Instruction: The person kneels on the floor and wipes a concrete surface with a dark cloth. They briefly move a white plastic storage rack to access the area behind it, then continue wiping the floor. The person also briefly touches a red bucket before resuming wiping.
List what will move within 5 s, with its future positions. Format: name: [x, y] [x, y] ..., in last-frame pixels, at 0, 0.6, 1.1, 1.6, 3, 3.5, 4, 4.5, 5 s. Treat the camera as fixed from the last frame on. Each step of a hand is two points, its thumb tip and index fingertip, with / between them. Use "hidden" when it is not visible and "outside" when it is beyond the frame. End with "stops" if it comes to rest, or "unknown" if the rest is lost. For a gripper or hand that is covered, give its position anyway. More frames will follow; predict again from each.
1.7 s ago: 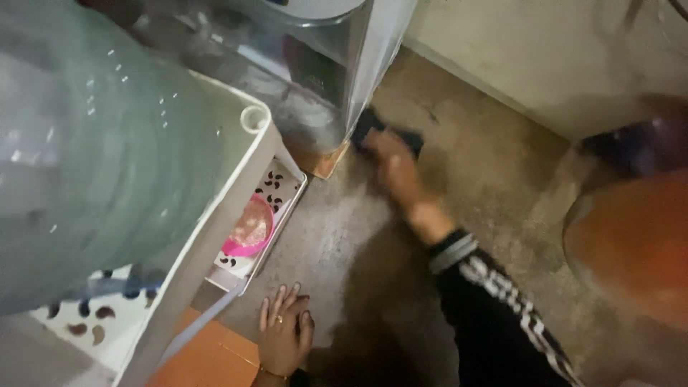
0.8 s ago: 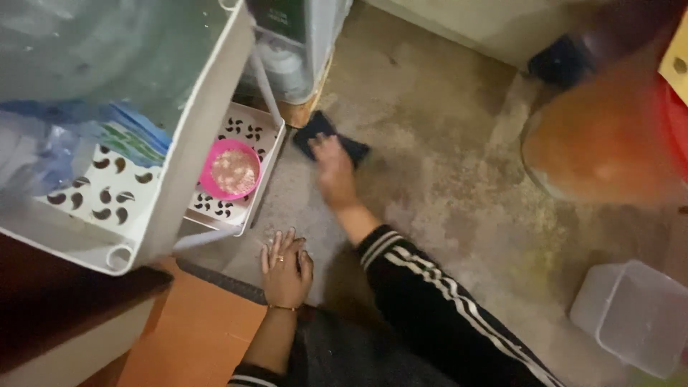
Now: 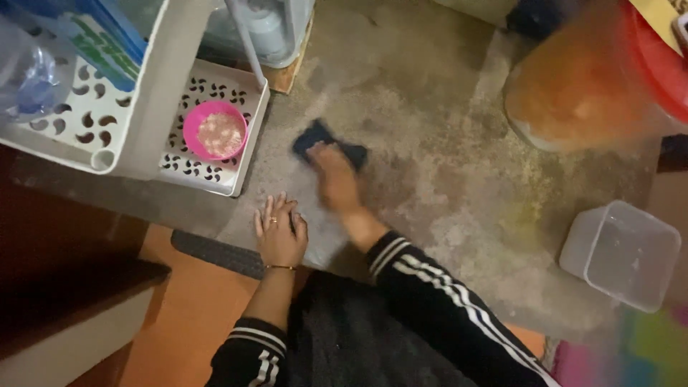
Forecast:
dark cloth: [328, 147] [458, 127] [422, 190] [414, 192] [377, 143] [368, 244] [344, 121] [350, 240] [317, 106]
right hand: [320, 164]/[308, 147] [457, 139]/[452, 119] [430, 205]/[416, 191] [416, 209]/[403, 196] [383, 149]/[367, 135] [371, 265]/[354, 255] [352, 127]/[335, 114] [355, 253]/[335, 251] [324, 125]/[306, 97]

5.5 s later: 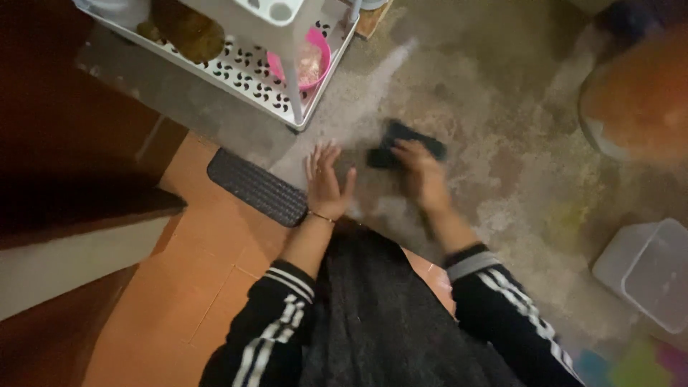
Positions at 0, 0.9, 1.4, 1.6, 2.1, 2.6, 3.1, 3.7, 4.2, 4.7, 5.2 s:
dark cloth: [404, 146] [398, 214] [373, 212] [336, 193] [483, 276] [392, 225] [486, 180] [457, 215] [514, 80] [491, 137] [541, 65]
left hand: [353, 169]/[339, 148] [294, 197]/[293, 173] [289, 190]/[292, 173] [286, 192]/[290, 172] [290, 192]/[292, 172] [356, 195]/[351, 175] [396, 194]/[391, 177] [394, 192]/[390, 175] [392, 191]/[387, 174] [390, 192]/[386, 174] [388, 196]/[385, 178]
right hand: [410, 167]/[393, 153] [393, 240]/[378, 222] [363, 237]/[350, 226] [327, 219]/[314, 206] [472, 295]/[460, 285] [389, 243]/[371, 235] [483, 195]/[478, 171] [463, 233]/[446, 215] [511, 93]/[513, 69] [492, 155]/[487, 136] [535, 86]/[539, 60]

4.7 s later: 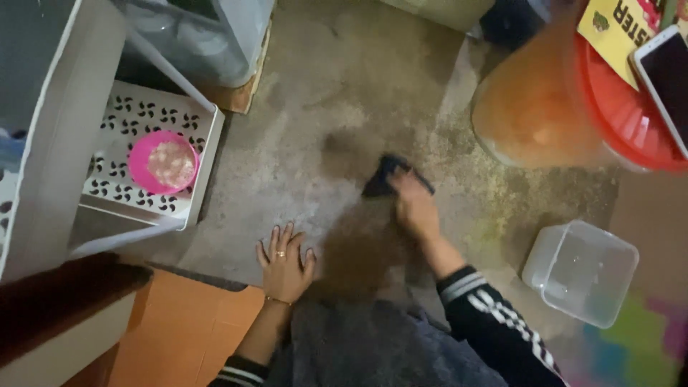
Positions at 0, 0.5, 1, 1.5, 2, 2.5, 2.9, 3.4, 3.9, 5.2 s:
dark cloth: [394, 177] [428, 96] [427, 105] [429, 108] [428, 82] [394, 152] [377, 93] [405, 25] outside [322, 208]
right hand: [400, 194]/[390, 178] [429, 115]/[423, 93] [431, 127]/[428, 100] [428, 134]/[426, 105] [432, 103]/[432, 79] [397, 176]/[386, 156] [381, 111]/[372, 85] [416, 47]/[410, 22] [304, 17]/outside [322, 231]/[306, 218]

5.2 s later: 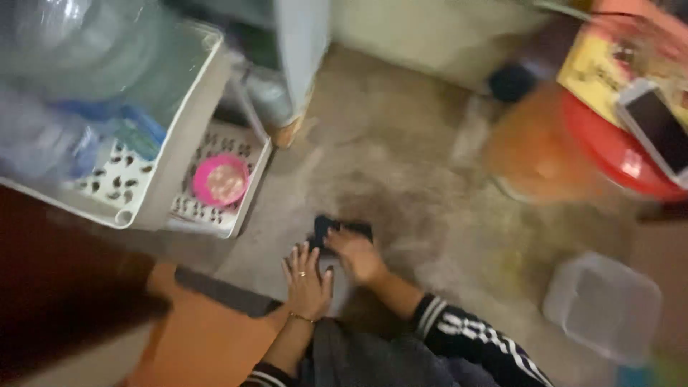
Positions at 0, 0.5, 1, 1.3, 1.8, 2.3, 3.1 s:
dark cloth: [341, 233] [428, 271] [499, 334] [549, 354] [480, 315] stops
translucent bucket with red lid: [586, 134] [586, 134] [586, 134] [601, 170] [572, 165] [565, 157] [466, 132]
left hand: [329, 272]/[316, 249] [329, 272]/[320, 253] [554, 209]/[514, 178] [603, 164]/[530, 156] [575, 162]/[525, 155] [555, 160]/[522, 161] [426, 138]/[415, 135]
right hand: [338, 256]/[325, 241] [439, 284]/[433, 266] [508, 328]/[501, 302] [573, 359]/[556, 334] [605, 275]/[590, 253] [656, 96]/outside [636, 114]/[653, 86]

